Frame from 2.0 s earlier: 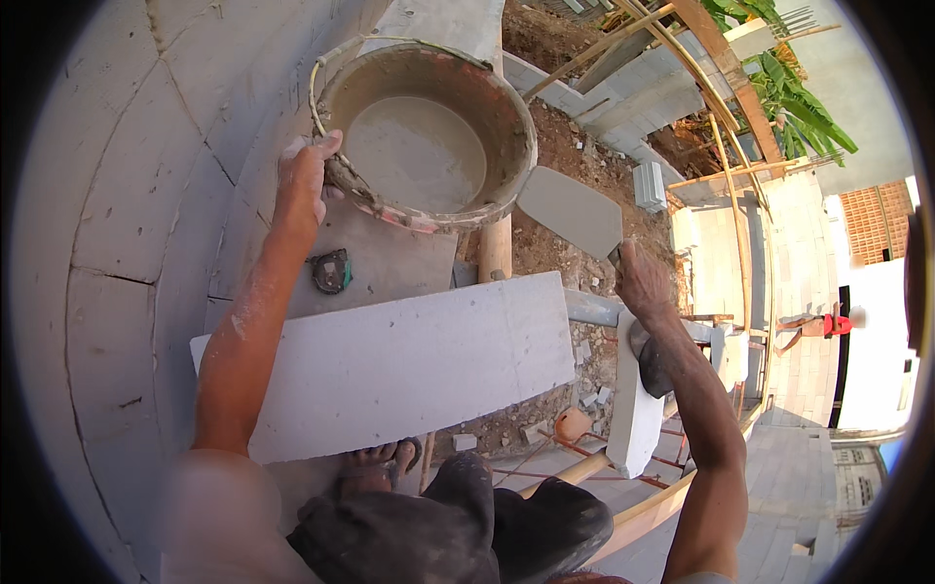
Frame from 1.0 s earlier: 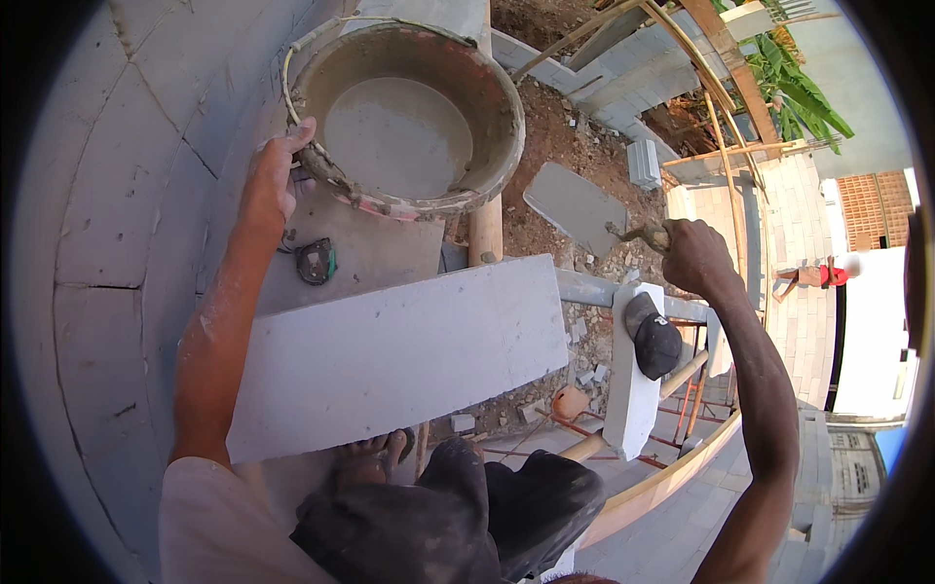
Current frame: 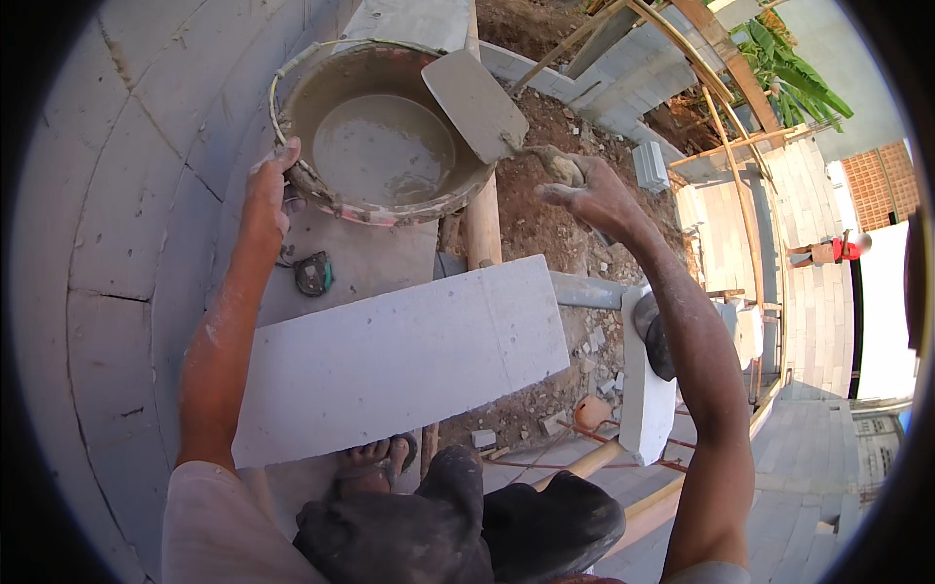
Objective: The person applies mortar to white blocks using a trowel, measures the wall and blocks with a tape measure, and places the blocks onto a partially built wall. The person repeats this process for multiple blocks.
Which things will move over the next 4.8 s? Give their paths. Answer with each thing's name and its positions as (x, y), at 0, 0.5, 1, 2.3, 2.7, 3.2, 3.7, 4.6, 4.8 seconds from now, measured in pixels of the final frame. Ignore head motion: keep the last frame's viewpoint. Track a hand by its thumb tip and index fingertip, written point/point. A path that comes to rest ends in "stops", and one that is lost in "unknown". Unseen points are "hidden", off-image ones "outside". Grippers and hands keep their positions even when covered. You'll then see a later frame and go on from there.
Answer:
steel trowel: (501, 130) (610, 247) (571, 290) (556, 315) (556, 316) (553, 327) (560, 321) (565, 316) (586, 332)
large white block: (399, 361) (399, 361) (384, 358) (388, 352) (388, 346) (385, 358) (401, 363) (380, 359) (382, 358)
left hand: (298, 137)/(298, 154) (286, 151)/(286, 169) (214, 394)/(194, 399) (287, 311)/(281, 300) (285, 327)/(274, 310) (294, 340)/(289, 323) (285, 332)/(283, 315) (300, 315)/(293, 301) (302, 315)/(294, 301)
right hand: (567, 207)/(571, 195) (629, 306)/(639, 308) (556, 329)/(553, 337) (537, 363)/(538, 358) (537, 372)/(542, 363) (534, 379)/(540, 367) (536, 377)/(548, 370) (504, 409)/(516, 391) (482, 409)/(497, 400)

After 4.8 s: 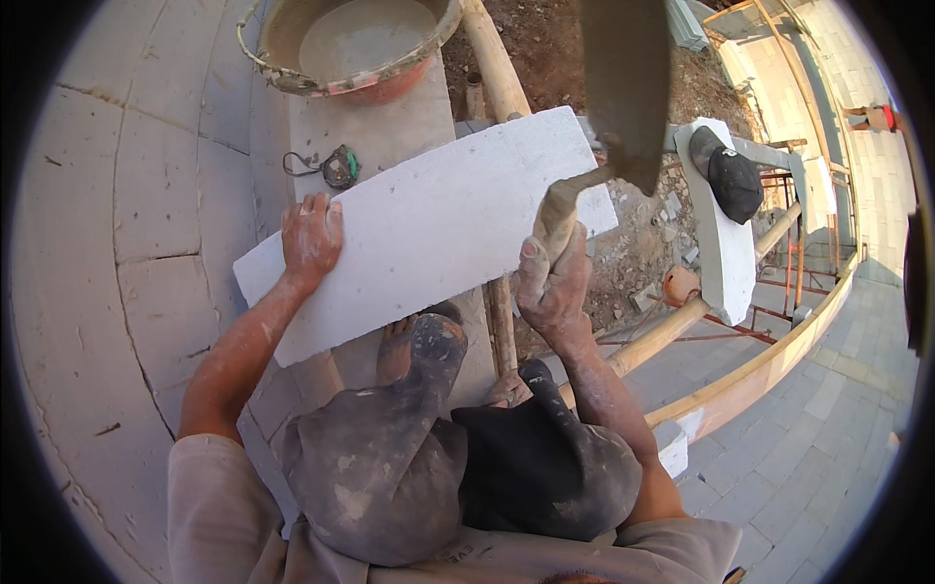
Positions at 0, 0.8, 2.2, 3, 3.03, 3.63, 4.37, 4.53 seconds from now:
steel trowel: (614, 139) (645, 110) (664, 144) (600, 207) (637, 199) (755, 343) (667, 201) (607, 213)
right hand: (521, 241)/(540, 234) (547, 241)/(548, 234) (582, 282)/(568, 286) (559, 317)/(563, 323) (576, 322)/(573, 326) (579, 373)/(578, 356) (567, 326)/(564, 324) (526, 293)/(537, 301)

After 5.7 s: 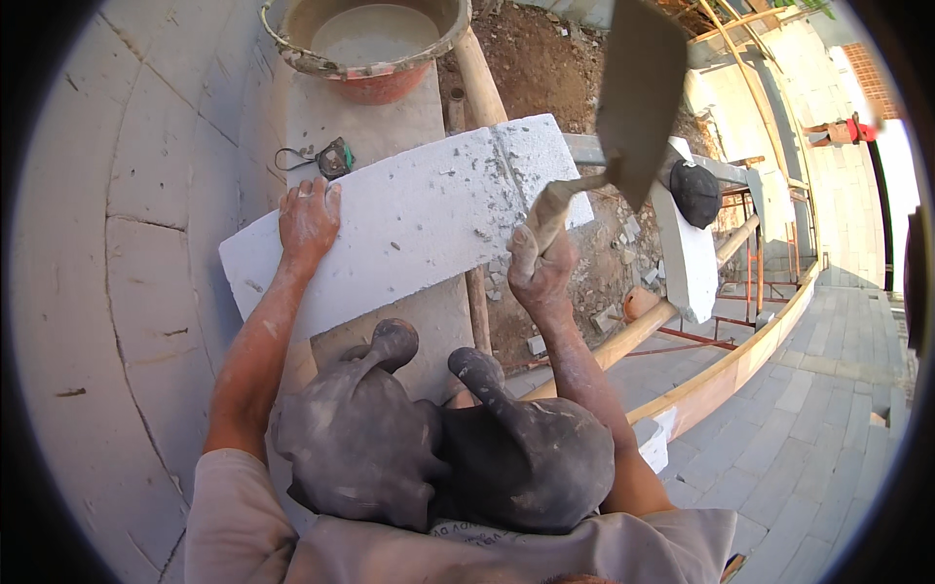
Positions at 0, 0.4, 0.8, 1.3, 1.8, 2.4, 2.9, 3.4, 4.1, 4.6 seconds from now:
steel trowel: (621, 139) (637, 117) (667, 143) (614, 204) (708, 181) (629, 143) (619, 136) (773, 183) (571, 198) (662, 163)
large white block: (409, 223) (408, 223) (410, 222) (415, 228) (416, 215) (413, 199) (421, 217) stops
left hand: (334, 189)/(322, 185) (334, 190)/(322, 186) (247, 295)/(222, 287) (233, 314)/(241, 302) (191, 255)/(197, 264) (195, 240)/(197, 255) (198, 257)/(192, 270) (196, 259)/(192, 268) (195, 256)/(198, 267) (196, 264)/(196, 273)
right hand: (510, 216)/(518, 225) (517, 200)/(526, 207) (596, 200)/(595, 210) (621, 203)/(592, 186) (622, 227)/(624, 210) (591, 261)/(587, 261) (577, 278)/(581, 278) (630, 298)/(607, 290) (538, 305)/(544, 319) (596, 298)/(581, 311)

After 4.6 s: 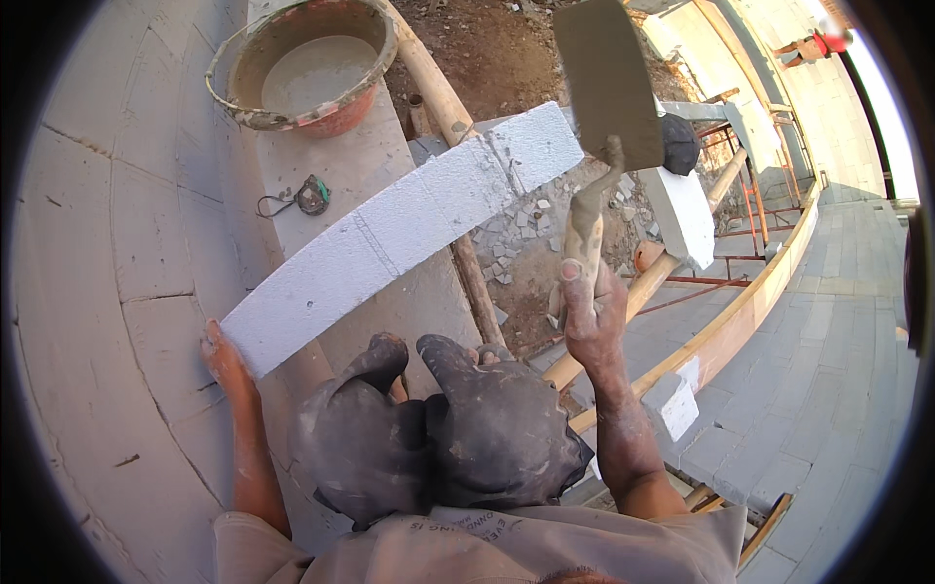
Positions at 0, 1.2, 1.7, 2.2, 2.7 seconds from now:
steel trowel: (608, 131) (526, 195) (656, 153) (604, 130) (595, 112)
large white block: (400, 225) (397, 222) (386, 216) (391, 221) (426, 256)
left hand: (210, 321)/(213, 328) (212, 318)/(208, 327) (203, 341)/(215, 321) (224, 330)/(246, 318) (246, 349)/(264, 340)
right hand: (566, 278)/(561, 290) (509, 287)/(521, 296) (575, 187)/(574, 182) (577, 142)/(561, 132) (575, 159)/(577, 168)

